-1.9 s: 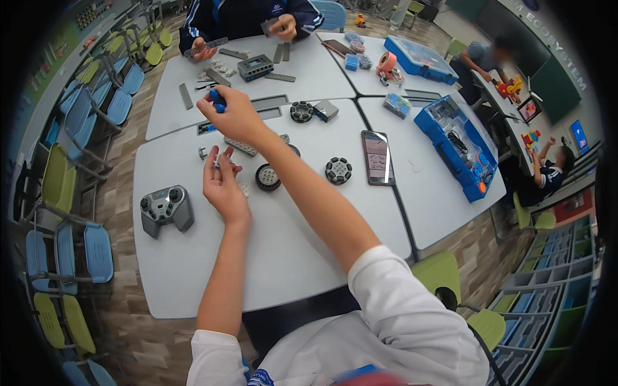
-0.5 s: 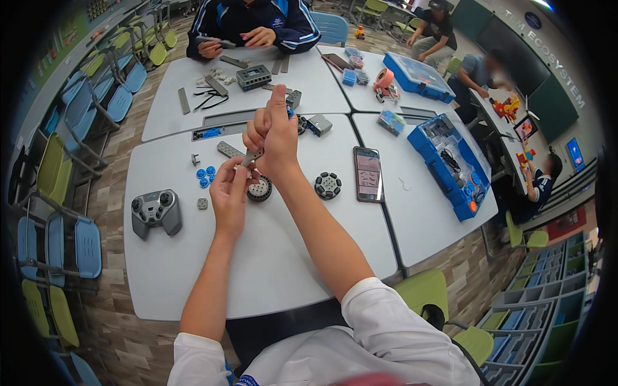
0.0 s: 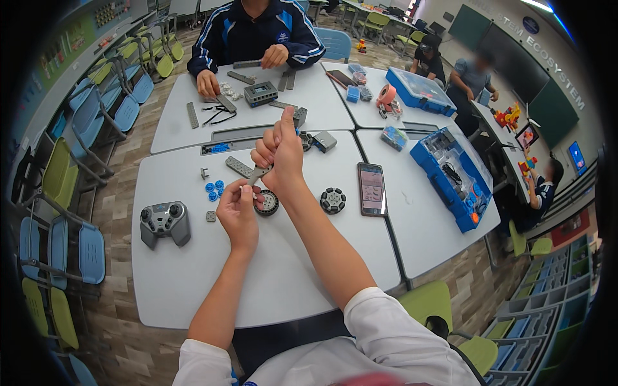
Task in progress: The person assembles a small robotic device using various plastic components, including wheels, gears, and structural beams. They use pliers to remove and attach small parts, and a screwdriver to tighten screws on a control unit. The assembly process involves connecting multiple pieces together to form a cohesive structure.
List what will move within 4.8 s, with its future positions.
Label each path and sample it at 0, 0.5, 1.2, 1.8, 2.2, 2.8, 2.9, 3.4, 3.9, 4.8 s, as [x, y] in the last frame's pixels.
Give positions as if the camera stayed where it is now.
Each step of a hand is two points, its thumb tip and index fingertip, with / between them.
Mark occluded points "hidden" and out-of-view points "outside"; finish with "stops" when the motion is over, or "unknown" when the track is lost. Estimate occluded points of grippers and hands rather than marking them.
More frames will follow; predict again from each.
blue-handled pliers: [266, 166] [271, 164] [270, 165] [333, 130] [266, 160] [262, 157] [260, 152] [240, 173] [241, 173] [221, 130]
white plastic connector with pins: [243, 187] [248, 185] [249, 186] [217, 202] [240, 196] [238, 196] hidden hidden hidden [229, 186]
left hand: [246, 185]/[249, 181] [254, 183]/[256, 178] [258, 187]/[251, 178] [220, 192]/[228, 189] [238, 185]/[245, 185] [241, 186]/[245, 189] [237, 186]/[243, 190] [224, 183]/[235, 188] [226, 183]/[237, 185] [224, 183]/[231, 166]
right hand: [296, 106]/[284, 143] [304, 101]/[289, 136] [305, 101]/[289, 132] [391, 90]/[362, 111] [273, 100]/[271, 142] [258, 111]/[261, 141] [245, 122]/[251, 138] [240, 187]/[237, 177] [242, 185]/[241, 175] [221, 136]/[222, 129]

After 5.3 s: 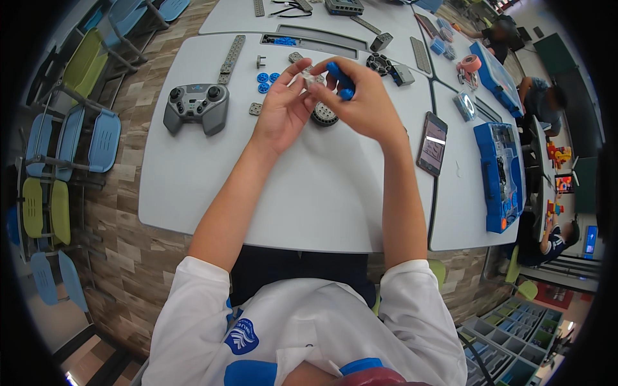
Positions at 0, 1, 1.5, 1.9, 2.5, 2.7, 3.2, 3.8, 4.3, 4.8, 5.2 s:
blue-handled pliers: [339, 81] [321, 143] [456, 68] [467, 77] [477, 86] [480, 87] [475, 84] [472, 81] [461, 81] [484, 110] [512, 190]
white plastic connector with pins: [314, 81] [323, 147] [331, 146] stops
small gray square connector plate: [261, 62] [266, 54] [392, 41] [416, 53] [426, 58] [426, 58] [429, 62] [427, 62] [432, 74] [447, 89] [488, 155]
left hand: [300, 76]/[306, 66] [274, 57]/[274, 46] [393, 35]/[397, 27] [418, 54]/[424, 46] [427, 55]/[431, 45] [425, 53]/[429, 44] [427, 57]/[431, 48] [426, 55]/[430, 46] [434, 62]/[433, 55] [446, 73]/[445, 68] [483, 130]/[482, 121]
right hand: [317, 86]/[323, 76] [321, 156]/[326, 140] [514, 65]/[494, 26] [532, 101]/[522, 58] [540, 118]/[532, 75] [542, 123]/[536, 79] [537, 116]/[529, 72] [538, 114]/[527, 76] [558, 133]/[514, 116] [576, 177]/[535, 161] [581, 289]/[546, 268]

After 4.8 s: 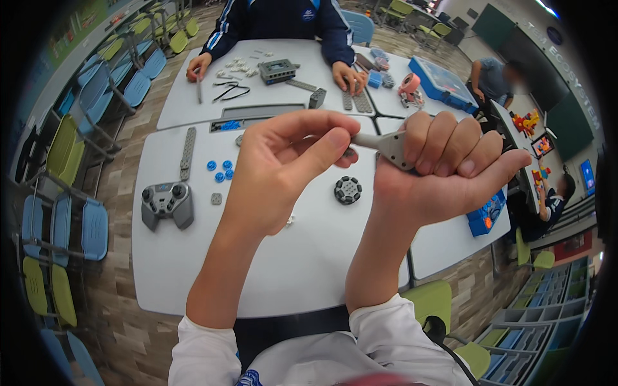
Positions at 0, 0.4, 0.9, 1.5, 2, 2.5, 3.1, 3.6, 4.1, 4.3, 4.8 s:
blue-handled pliers: [398, 150] [437, 223] [350, 168] [407, 110] [363, 108] [333, 115] [322, 148] [286, 228] [283, 233] stops
small gray square connector plate: [349, 151] [384, 210] [361, 163] [338, 121] [314, 106] [289, 92] [287, 138] [272, 229] stops
left hand: [343, 135]/[349, 125] [375, 188]/[381, 172] [317, 126]/[313, 175] [354, 128]/[359, 119] [307, 99]/[306, 78] [273, 85]/[275, 71] [280, 128]/[284, 135] [267, 228]/[269, 221] [264, 232]/[265, 229] [265, 232]/[267, 229] [266, 232]/[269, 225]
right hand: [526, 162]/[467, 175] [564, 277]/[501, 283] [527, 191]/[437, 195] [484, 99]/[459, 89] [310, 105]/[309, 81] [300, 85]/[293, 74] [289, 156]/[289, 127] [278, 238]/[279, 221] [276, 237]/[275, 227] stops

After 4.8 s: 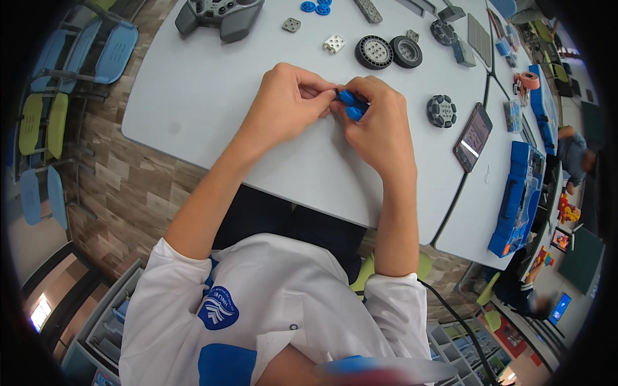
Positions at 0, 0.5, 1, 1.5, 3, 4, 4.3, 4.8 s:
blue-handled pliers: [351, 104] [348, 103] [348, 103] [353, 111] outside outside outside outside
small gray square connector plate: [336, 93] [333, 92] [335, 92] [334, 92] [327, 75] [320, 55] [320, 47] [314, 56]
left hand: [331, 94]/[336, 89] [322, 92]/[325, 86] [328, 94]/[329, 90] [329, 95]/[329, 90] [316, 71]/[316, 70] [316, 63]/[319, 53] [306, 59]/[319, 47] [307, 61]/[309, 47]
right hand: [342, 105]/[348, 94] [335, 103]/[342, 93] [338, 103]/[344, 93] [343, 106]/[346, 94] outside outside outside outside

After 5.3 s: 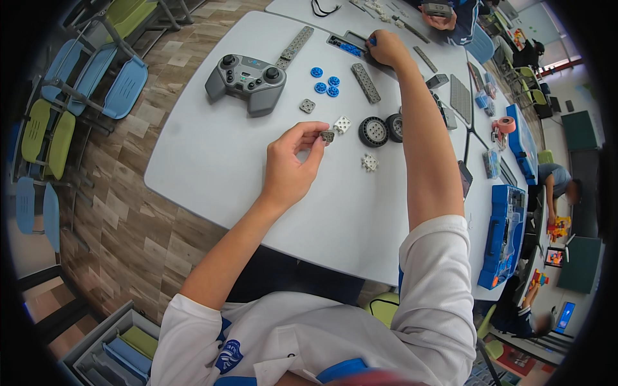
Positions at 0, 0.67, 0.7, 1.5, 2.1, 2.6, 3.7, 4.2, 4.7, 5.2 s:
blue-handled pliers: [373, 42] [406, 57] [414, 55] [360, 117] [362, 117] [365, 115] [366, 138] [370, 150] [364, 150] [367, 159]
small gray square connector plate: [327, 137] [325, 133] [325, 133] [323, 129] [319, 127] [314, 128] [334, 137] [341, 151] [340, 155] [334, 159]
left hand: [322, 140]/[326, 127] [319, 136]/[322, 122] [320, 135]/[322, 122] [323, 131]/[320, 119] [321, 135]/[319, 120] [319, 132]/[317, 119] [325, 138]/[328, 128] [331, 145]/[337, 136] [331, 149]/[335, 142] [328, 160]/[328, 147]
right hand: [369, 43]/[372, 39] [386, 40]/[388, 40] [396, 34]/[396, 35] [405, 118]/[392, 67] [413, 113]/[395, 71] [415, 102]/[388, 82] [351, 135]/[345, 120] [360, 154]/[352, 142] [360, 150]/[349, 142] [363, 159]/[348, 145]

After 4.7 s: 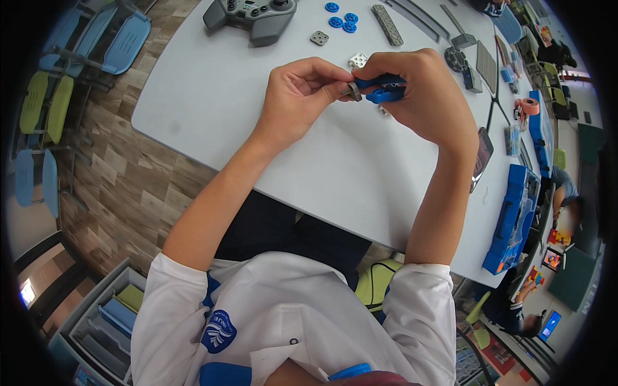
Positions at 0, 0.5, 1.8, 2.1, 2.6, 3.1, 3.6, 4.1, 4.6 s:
blue-handled pliers: [383, 88] [387, 94] [351, 92] [353, 86] [382, 61] [422, 52] [461, 71] [413, 154] [423, 176]
small gray square connector plate: [354, 92] [348, 91] [324, 86] [331, 81] [361, 61] [386, 45] outside [182, 89] [190, 90]
left hand: [345, 83]/[350, 76] [341, 92]/[342, 77] [331, 93]/[328, 79] [331, 82]/[330, 76] [365, 47]/[368, 46] [381, 40]/[381, 38] outside [174, 88]/[185, 80] [185, 85]/[194, 79]
right hand: [379, 88]/[366, 75] [382, 95]/[366, 75] [371, 95]/[363, 89] [361, 92]/[352, 82] [379, 72]/[372, 52] [405, 49]/[405, 36] [433, 64]/[451, 53] [393, 142]/[425, 129] [253, 186]/[282, 135]

